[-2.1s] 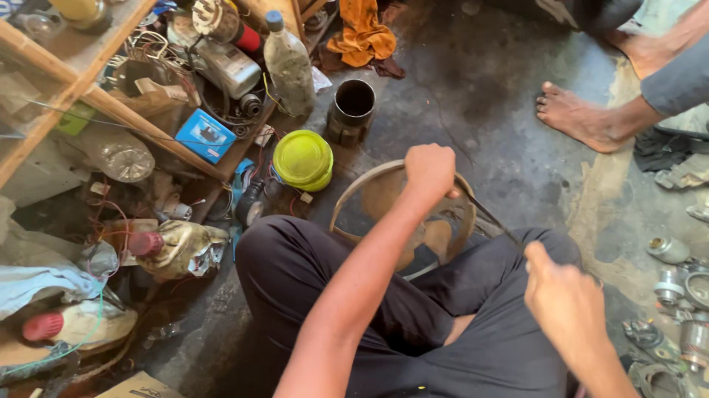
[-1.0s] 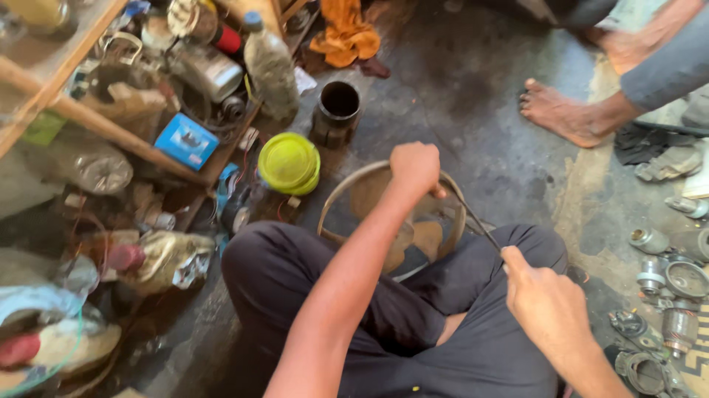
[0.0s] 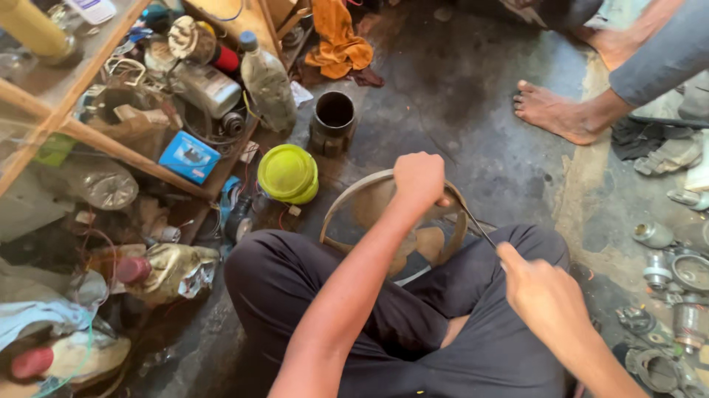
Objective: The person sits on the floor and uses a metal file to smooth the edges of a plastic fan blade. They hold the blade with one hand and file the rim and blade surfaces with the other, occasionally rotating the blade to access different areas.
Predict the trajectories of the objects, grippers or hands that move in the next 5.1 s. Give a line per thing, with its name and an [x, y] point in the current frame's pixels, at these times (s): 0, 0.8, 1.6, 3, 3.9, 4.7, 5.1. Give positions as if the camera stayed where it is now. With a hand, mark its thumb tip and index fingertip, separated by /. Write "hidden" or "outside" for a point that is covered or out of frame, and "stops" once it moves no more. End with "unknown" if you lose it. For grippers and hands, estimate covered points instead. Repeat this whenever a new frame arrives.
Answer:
flat metal file: [476, 222] [466, 204] [468, 203] [460, 207] [461, 210] [464, 215] [467, 223]
left hand: [442, 202]/[430, 179] [440, 195]/[427, 171] [445, 200]/[430, 174] [439, 206]/[425, 179] [436, 204]/[423, 179] [431, 202]/[420, 179] [429, 198]/[412, 172]
right hand: [507, 264]/[506, 253] [489, 231]/[492, 232] [484, 222]/[490, 225] [473, 220]/[477, 224] [479, 226]/[481, 228] [480, 239]/[488, 245] [487, 254]/[496, 258]

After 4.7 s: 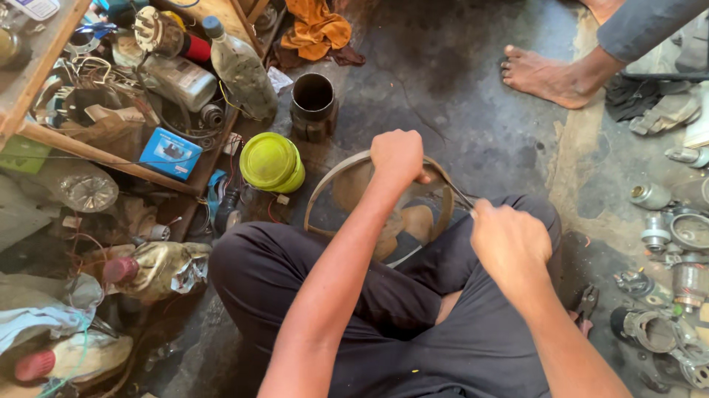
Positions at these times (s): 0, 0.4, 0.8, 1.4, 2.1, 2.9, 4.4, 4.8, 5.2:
beige plastic fan blade with ring: [379, 211] [379, 210] [378, 212] [372, 214] [373, 213] [368, 205] [375, 201] [388, 183] [390, 197]
flat metal file: [456, 190] [460, 197] [453, 191] [453, 197] [463, 221] [470, 261] [475, 253] [476, 246] [476, 245]
left hand: [424, 179]/[411, 157] [422, 176]/[403, 150] [419, 178]/[397, 153] [407, 176]/[386, 154] [413, 176]/[397, 152] [406, 171]/[386, 137] [417, 158]/[392, 132] [420, 133]/[403, 117] [417, 143]/[400, 130]
right hand: [474, 213]/[483, 219] [482, 227]/[491, 231] [469, 214]/[479, 217] [482, 229]/[494, 237] [478, 250]/[484, 251] [487, 291]/[499, 297] [494, 283]/[503, 296] [497, 278]/[508, 293] [502, 280]/[509, 293]

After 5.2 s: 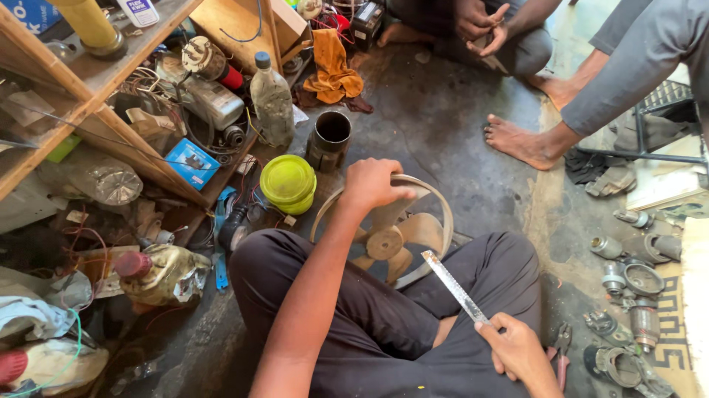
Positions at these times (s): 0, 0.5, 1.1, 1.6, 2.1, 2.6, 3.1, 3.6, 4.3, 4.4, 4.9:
beige plastic fan blade with ring: [383, 237] [433, 191] [421, 217] [410, 226] [404, 232] [415, 222] [418, 221] [430, 225] stops
flat metal file: [456, 291] [469, 295] [400, 291] [383, 291] [383, 302] [387, 289] [390, 295] [386, 279] [387, 273] [377, 261] [382, 270]
left hand: [412, 190]/[396, 177] [411, 223]/[399, 205] [390, 249]/[381, 212] [400, 195]/[362, 185] [392, 182]/[382, 186] [390, 177]/[382, 177] [393, 175]/[386, 179] [411, 183]/[400, 184] [410, 177]/[398, 180] stops
right hand: [480, 325]/[487, 339] [482, 327]/[478, 326] [418, 334]/[415, 317] [411, 337]/[408, 312] [413, 352]/[409, 322] [409, 333]/[407, 301] [422, 354]/[406, 310] [411, 317]/[401, 287] [411, 307]/[398, 276] [402, 291]/[392, 264] [402, 299]/[388, 267]

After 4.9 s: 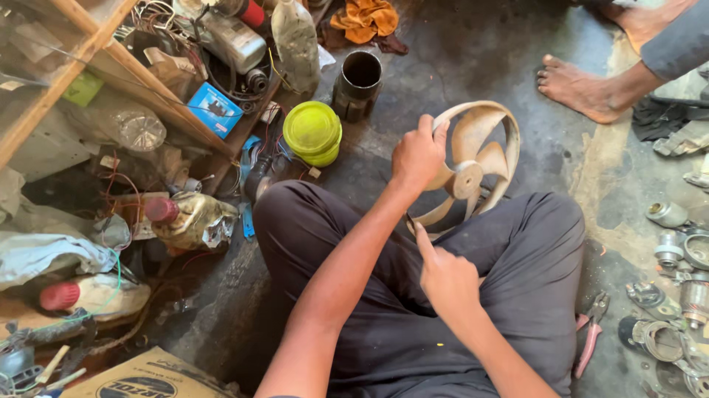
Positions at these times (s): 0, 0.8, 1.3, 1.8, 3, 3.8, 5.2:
beige plastic fan blade with ring: [465, 176] [453, 175] [454, 177] [460, 180] [463, 174] [472, 105] [500, 128]
flat metal file: [411, 224] [417, 244] [417, 251] [416, 245] [446, 302] [477, 331] [477, 331]
left hand: [444, 123]/[431, 129] [424, 123]/[412, 130] [426, 123]/[415, 129] [436, 130]/[423, 132] [440, 119]/[432, 124] [365, 98]/[382, 98] [370, 119]/[393, 122]
right hand: [430, 255]/[418, 222] [450, 313]/[437, 272] [450, 309]/[434, 270] [455, 298]/[434, 259] [530, 376]/[503, 327] [528, 309]/[545, 270] [485, 214]/[512, 216]

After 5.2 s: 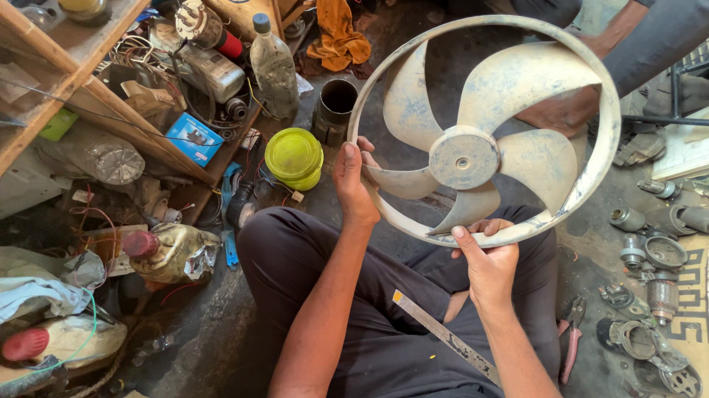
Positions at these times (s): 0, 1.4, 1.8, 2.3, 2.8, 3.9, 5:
beige plastic fan blade with ring: [468, 150] [470, 164] [460, 163] [451, 166] [463, 168] [371, 219] [381, 216]
flat metal file: [452, 341] [452, 341] [452, 341] [452, 341] [452, 341] [452, 341] [461, 210]
left hand: [346, 146]/[368, 147] [359, 148]/[378, 153] [352, 147]/[368, 152] [350, 150]/[364, 156] [363, 142]/[377, 149] [403, 156]/[378, 157] [421, 156]/[404, 151]
right hand: [460, 231]/[485, 231] [549, 217]/[557, 216] [550, 302]/[581, 268] outside/[599, 366] [571, 205]/[576, 187] [456, 262]/[462, 244] [492, 260]/[477, 229]

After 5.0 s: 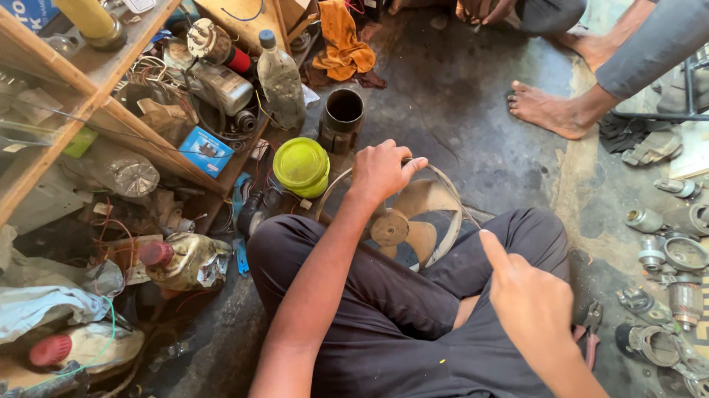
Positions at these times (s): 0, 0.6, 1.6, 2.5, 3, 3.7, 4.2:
flat metal file: [468, 214] [467, 219] [466, 213] [453, 195] [465, 221] [449, 192] [449, 181]
left hand: [427, 161]/[410, 157] [442, 170]/[410, 160] [441, 167]/[415, 165] [439, 172]/[422, 163] [432, 170]/[413, 163] [434, 172]/[416, 163] [442, 179]/[425, 169]
right hand: [501, 264]/[485, 233] [493, 272]/[480, 238] [501, 271]/[480, 231] [470, 257]/[457, 221] [493, 283]/[475, 240] [464, 257]/[454, 220] [464, 239]/[454, 205]

